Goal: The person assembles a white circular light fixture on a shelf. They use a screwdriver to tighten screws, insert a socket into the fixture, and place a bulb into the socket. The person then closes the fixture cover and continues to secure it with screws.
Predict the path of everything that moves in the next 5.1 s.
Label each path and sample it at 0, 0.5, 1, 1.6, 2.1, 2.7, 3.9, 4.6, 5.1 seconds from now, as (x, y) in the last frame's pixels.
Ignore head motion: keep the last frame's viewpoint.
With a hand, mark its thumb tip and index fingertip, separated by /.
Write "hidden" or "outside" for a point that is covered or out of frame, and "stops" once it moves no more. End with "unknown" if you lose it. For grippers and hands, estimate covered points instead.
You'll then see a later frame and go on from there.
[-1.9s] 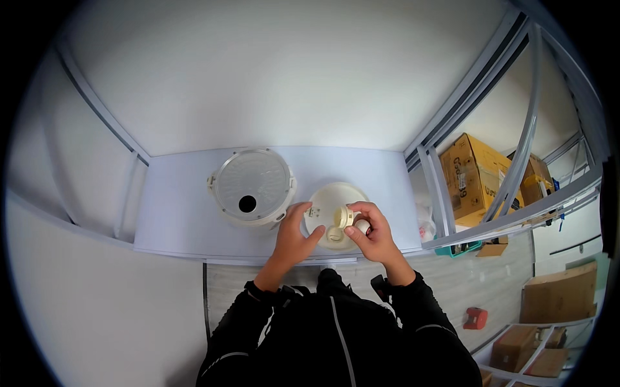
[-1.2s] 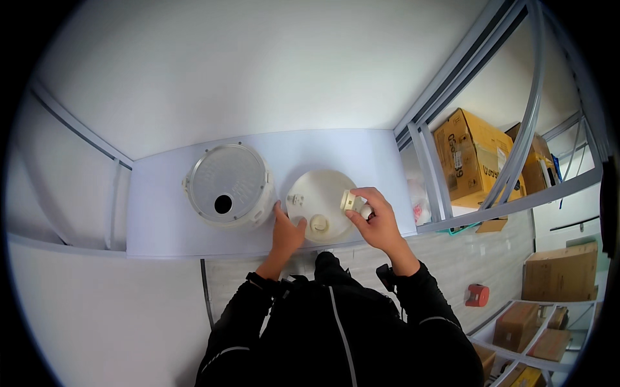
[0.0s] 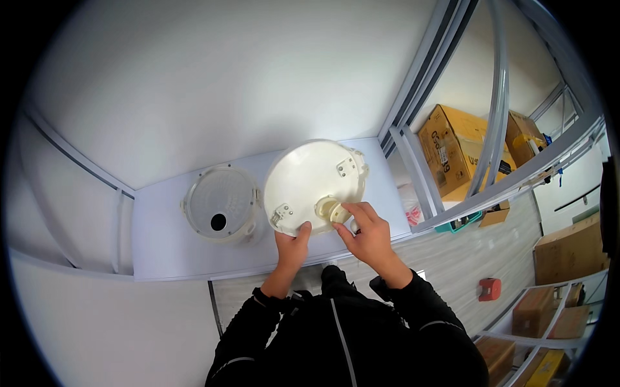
white rice cooker lid cover: (314, 188) (315, 191) (318, 198) (316, 200) (309, 202) (291, 195) (283, 199) stops
small cream plastic socket: (338, 213) (329, 212) (327, 212) (322, 208) (315, 210) (308, 212) (306, 215) (323, 212) (306, 217)
stars-and-stripes screwdriver: (356, 226) (351, 227) (346, 228) (343, 220) (336, 220) (324, 223) (326, 230) (342, 230) (331, 233)
left hand: (307, 223)/(299, 209) (307, 223)/(299, 213) (308, 228)/(299, 215) (308, 233)/(301, 222) (304, 236)/(298, 225) (299, 232)/(288, 218) (290, 232)/(276, 214) stops
right hand: (337, 225)/(344, 205) (330, 228)/(334, 209) (328, 225)/(336, 207) (320, 217)/(329, 208) (317, 209)/(321, 219) (306, 224)/(314, 206) (304, 228)/(314, 211) (319, 227)/(330, 206) (302, 230)/(315, 210)

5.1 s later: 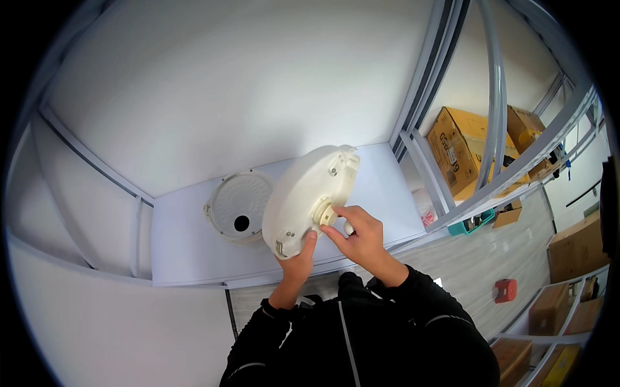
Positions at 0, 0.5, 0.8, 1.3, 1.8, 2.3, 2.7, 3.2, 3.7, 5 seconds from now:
white rice cooker lid cover: (308, 199) (307, 200) (313, 202) (312, 200) (286, 217) (309, 231) (292, 220) (268, 235) (284, 227) (217, 219)
small cream plastic socket: (326, 215) (324, 214) (324, 212) (321, 210) (289, 248) (294, 257) hidden hidden hidden hidden
stars-and-stripes screwdriver: (350, 229) (345, 227) (342, 224) (340, 222) (359, 231) (339, 258) (331, 263) (354, 239) (354, 227) (304, 196)
left hand: (312, 233)/(296, 218) (314, 236)/(296, 219) (315, 236)/(301, 221) (309, 235)/(300, 224) (264, 248)/(263, 229) (262, 249)/(279, 237) (284, 259)/(253, 231) (221, 248)/(230, 239) (249, 243)/(225, 223) (208, 247)/(203, 239)
right hand: (323, 228)/(334, 208) (321, 226)/(330, 207) (319, 224)/(332, 204) (317, 221)/(328, 207) (341, 223)/(342, 205) (319, 250)/(318, 227) (310, 221)/(303, 230) (329, 228)/(330, 224) (327, 207)/(325, 188) (284, 199)/(266, 175)

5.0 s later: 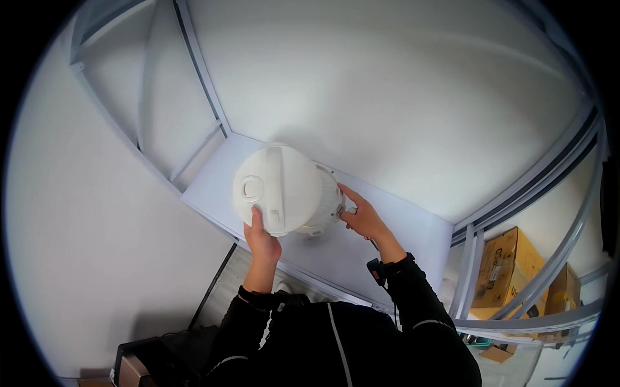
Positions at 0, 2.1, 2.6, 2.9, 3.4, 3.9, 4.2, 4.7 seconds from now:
white rice cooker lid cover: (277, 190) (302, 191) (302, 191) (303, 193) (302, 193) (301, 193) (302, 193) (293, 189)
white rice cooker body: (312, 200) (299, 202) stops
stars-and-stripes screwdriver: (360, 223) (345, 216) (344, 215) (345, 216) (342, 211) (342, 213) (342, 213) (349, 221)
left hand: (253, 207)/(253, 196) (287, 208)/(271, 196) (289, 208)/(263, 195) (290, 211)/(263, 197) (287, 212)/(263, 198) (288, 212)/(260, 198) (287, 211)/(260, 198) (259, 192)/(246, 180)
right hand: (342, 213)/(342, 183) (324, 210)/(341, 217) (325, 206)/(343, 214) (327, 207)/(344, 216) (325, 207)/(343, 216) (324, 208)/(341, 217) (323, 207)/(339, 217) (331, 208)/(338, 211)

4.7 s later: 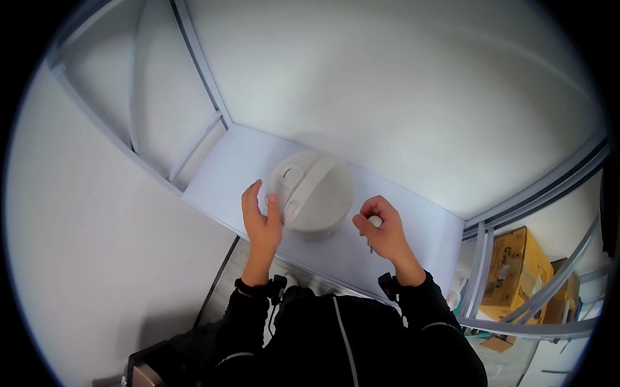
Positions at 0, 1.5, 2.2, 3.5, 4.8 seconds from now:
white rice cooker lid cover: (311, 191) (298, 202) (313, 207) (310, 206) (364, 200)
white rice cooker body: (311, 201) (291, 212) (294, 206) stops
stars-and-stripes screwdriver: (374, 226) (259, 177) (265, 182) (264, 182) (256, 172)
left hand: (273, 195)/(258, 181) (269, 184)/(269, 182) (273, 189)/(268, 191) (273, 191)/(274, 184) (268, 179)/(269, 172)
right hand: (355, 214)/(361, 215) (283, 209)/(300, 192) (274, 190)/(300, 195) (278, 188)/(299, 196) (390, 176)/(369, 176)

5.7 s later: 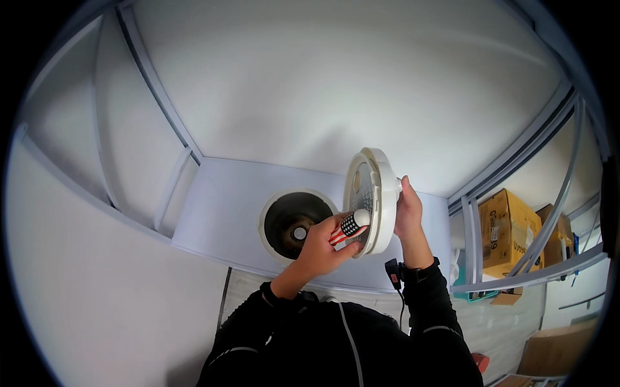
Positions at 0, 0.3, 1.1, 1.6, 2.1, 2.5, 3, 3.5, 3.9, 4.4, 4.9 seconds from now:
stars-and-stripes screwdriver: (349, 228) (351, 227) (358, 229) (336, 226) (332, 234) (338, 273) (300, 272) (319, 242) (317, 240) (315, 238) (389, 314)
left hand: (359, 245)/(352, 217) (363, 246)/(356, 218) (368, 247)/(364, 214) (350, 237)/(343, 220) (339, 237)/(332, 232) (333, 263)/(329, 258) (299, 266)/(296, 253) (299, 259)/(287, 206) (298, 258)/(288, 209) stops
right hand: (405, 175)/(382, 178) (405, 176)/(381, 181) (410, 181)/(377, 179) (421, 190)/(394, 181) (425, 234)/(416, 220) (357, 300)/(363, 261) (288, 280)/(301, 259) (311, 247)/(330, 233) (307, 243)/(325, 232) (307, 240)/(324, 228) (379, 292)/(411, 295)

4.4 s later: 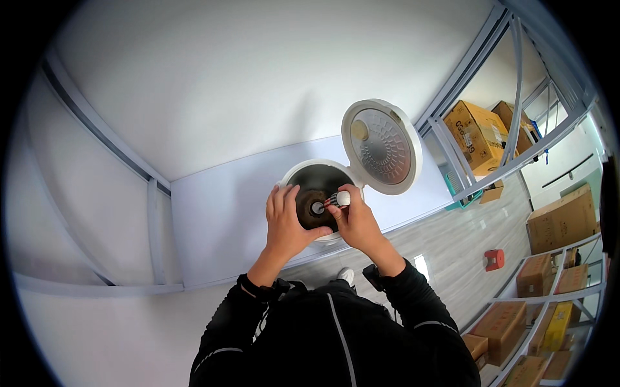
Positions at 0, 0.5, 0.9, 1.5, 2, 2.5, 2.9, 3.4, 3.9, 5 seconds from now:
white rice cooker lid cover: (384, 146) (384, 146) (384, 146) (329, 183) (325, 193) (323, 193) (322, 192) (328, 188) (326, 187) (351, 194)
white rice cooker body: (321, 200) (321, 200) (321, 200) (321, 200) (321, 200) (321, 200) (320, 202) (326, 197) (325, 197) (336, 198)
stars-and-stripes screwdriver: (337, 200) (458, 221) (419, 185) (360, 227) (351, 233) (350, 235) (352, 229) (382, 212) (374, 197) (414, 227)
left hand: (327, 230)/(296, 188) (324, 229)/(297, 189) (326, 229)/(297, 189) (288, 214)/(267, 181) (307, 220)/(274, 183) (306, 222)/(281, 186) (309, 226)/(282, 190) (311, 233)/(295, 206) (328, 219)/(313, 192) (328, 211)/(320, 198)
right hand: (331, 206)/(341, 188) (441, 208)/(467, 197) (397, 177)/(416, 163) (351, 229)/(351, 208) (341, 241)/(344, 220) (341, 243)/(343, 222) (345, 237)/(344, 217) (369, 211)/(375, 195) (358, 194)/(368, 180) (391, 231)/(397, 195)

